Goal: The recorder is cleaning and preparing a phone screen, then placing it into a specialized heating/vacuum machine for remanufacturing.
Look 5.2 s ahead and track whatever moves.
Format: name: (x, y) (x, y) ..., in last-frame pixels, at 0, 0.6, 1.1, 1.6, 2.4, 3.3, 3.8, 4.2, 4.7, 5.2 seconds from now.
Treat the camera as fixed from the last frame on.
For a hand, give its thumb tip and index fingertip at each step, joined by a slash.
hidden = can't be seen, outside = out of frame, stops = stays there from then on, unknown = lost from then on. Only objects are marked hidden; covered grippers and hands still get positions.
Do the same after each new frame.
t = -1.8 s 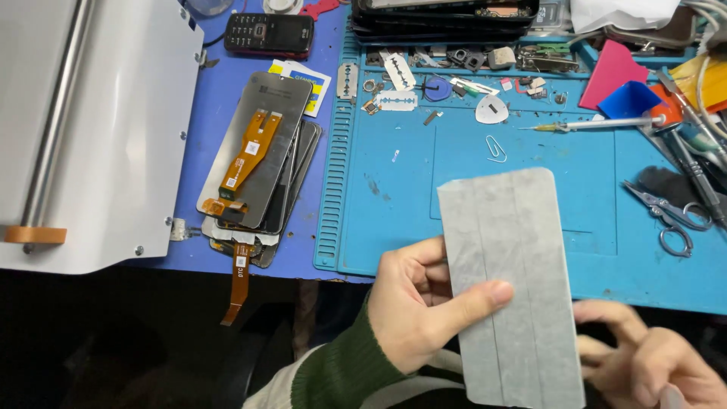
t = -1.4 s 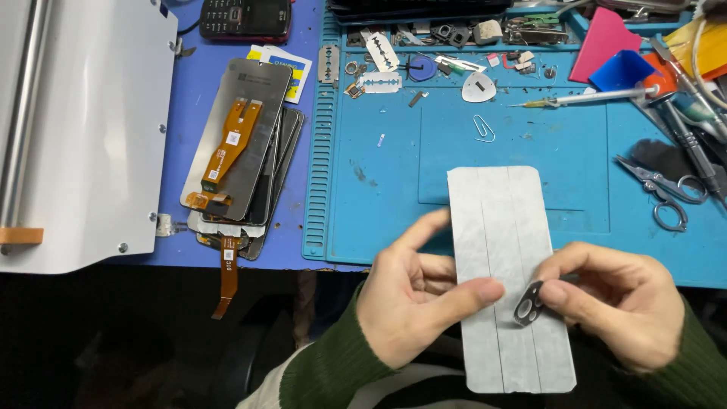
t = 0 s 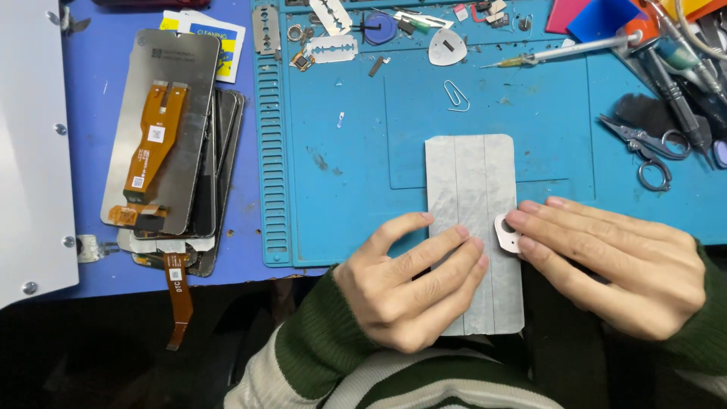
small white plate with camera cutouts: (509, 232) (491, 172) (506, 159) (494, 203) (480, 194) (464, 196) (451, 201) (456, 230) (494, 140) (444, 219)
left hand: (469, 278)/(482, 267) (466, 270)/(476, 267) (462, 280)/(478, 271) (460, 273)/(475, 266) (461, 275)/(479, 269) (457, 286)/(479, 270) (451, 277)/(472, 267) (458, 274)/(471, 268) (460, 282)/(478, 271) (457, 284)/(475, 272)
right hand: (550, 269)/(517, 239) (557, 228)/(499, 186) (557, 272)/(504, 211) (557, 265)/(508, 211) (543, 247)/(494, 196) (516, 260)/(472, 210) (510, 248)/(467, 207) (516, 293)/(473, 216) (539, 266)/(488, 195) (504, 246)/(464, 204)

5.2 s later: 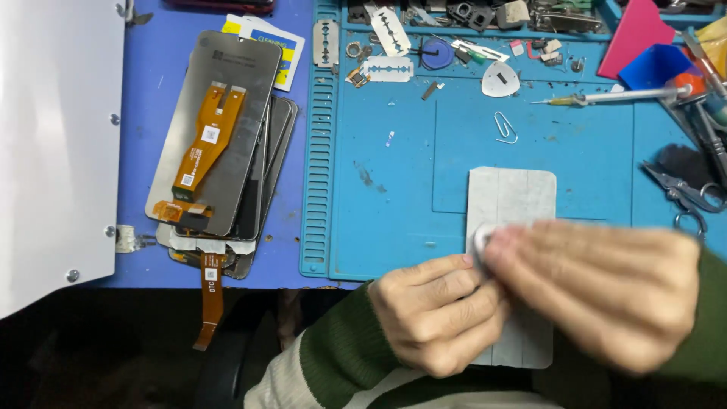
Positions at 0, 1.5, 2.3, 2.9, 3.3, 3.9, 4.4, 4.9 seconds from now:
small white plate with camera cutouts: (484, 243) (458, 236) (485, 204) (484, 230) (475, 225) (475, 182) (483, 229) (483, 239)
left hand: (495, 310)/(508, 298) (490, 310)/(497, 303) (493, 307)/(507, 303) (504, 304)/(506, 306) (498, 307)/(504, 307) (496, 299)/(501, 299) (497, 300)/(508, 293) (490, 292)/(489, 295)
right hand: (547, 277)/(505, 230) (505, 269)/(468, 225) (539, 254)/(497, 209) (541, 276)/(499, 230) (524, 263)/(488, 225) (513, 228)/(482, 200) (526, 248)/(496, 210) (537, 265)/(505, 229)

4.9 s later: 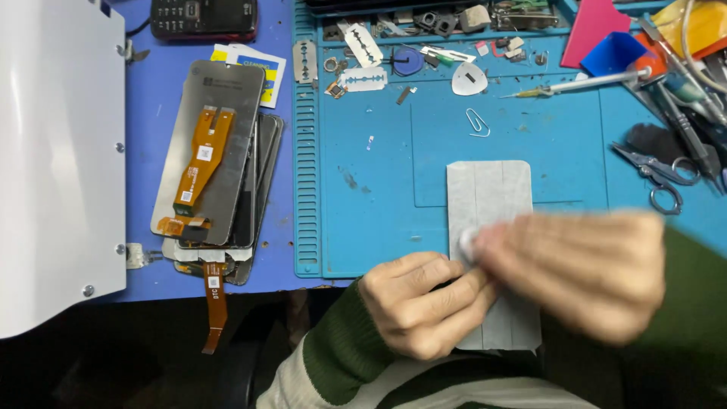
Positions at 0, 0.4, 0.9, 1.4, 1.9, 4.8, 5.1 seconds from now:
phone screen with grey taped face and flex cable: (494, 254) (494, 252) (495, 257) (501, 264) (504, 259) (436, 207) (430, 207)
small white plate with camera cutouts: (468, 243) (491, 244) (540, 181) (507, 254) (565, 147) (602, 205) (602, 205)
left hand: (475, 290)/(478, 296) (480, 287)/(497, 283) (481, 293)/(495, 290) (479, 292)/(496, 291) (482, 290)/(501, 287) (438, 217)/(426, 199) (436, 213)/(424, 199)
right hand: (519, 264)/(488, 233) (531, 264)/(505, 229) (564, 288)/(530, 231) (553, 276)/(526, 230) (626, 183)/(578, 152) (711, 286)/(699, 353) outside/(682, 334)

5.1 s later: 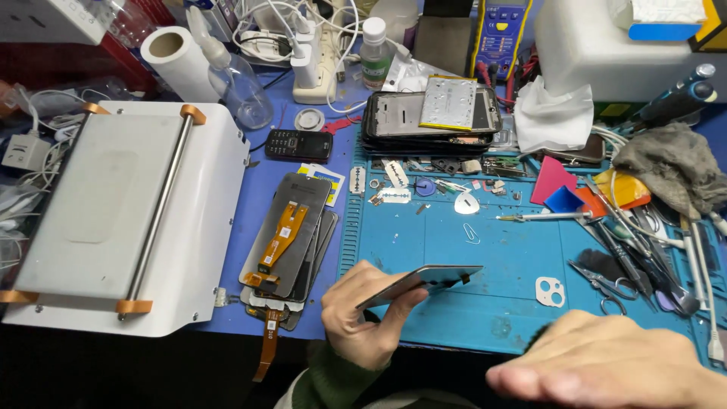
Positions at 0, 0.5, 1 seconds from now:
phone screen with grey taped face and flex cable: (420, 283) (442, 296) (465, 275)
left hand: (424, 287)/(417, 278) (446, 300)/(440, 292) (421, 282)/(429, 254)
right hand: (588, 373)/(556, 361) (503, 309)/(503, 271) (501, 285)/(502, 274)

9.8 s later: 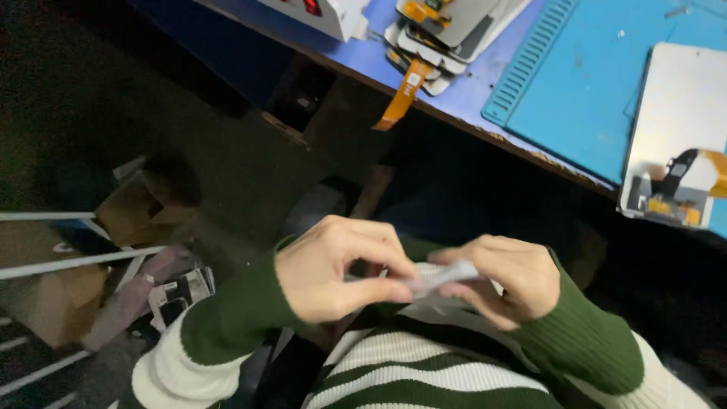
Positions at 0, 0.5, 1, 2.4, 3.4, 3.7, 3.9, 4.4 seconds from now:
translucent grey silicone pad: (434, 278) (417, 316) (564, 350) (475, 292) (485, 229) (479, 234) (476, 234) (453, 256)
left hand: (409, 284)/(414, 279) (341, 293)/(360, 292) (413, 270)/(430, 244) (413, 220)/(463, 205) (454, 212)/(467, 192) (449, 213)/(454, 194) (459, 211)/(455, 205) (397, 234)/(403, 233)
right hand: (450, 301)/(448, 265) (471, 343)/(443, 337) (571, 341)/(557, 309) (520, 254)/(495, 242) (442, 261)/(449, 215) (538, 275)/(534, 233) (540, 267)/(543, 258) (504, 278)/(505, 271)

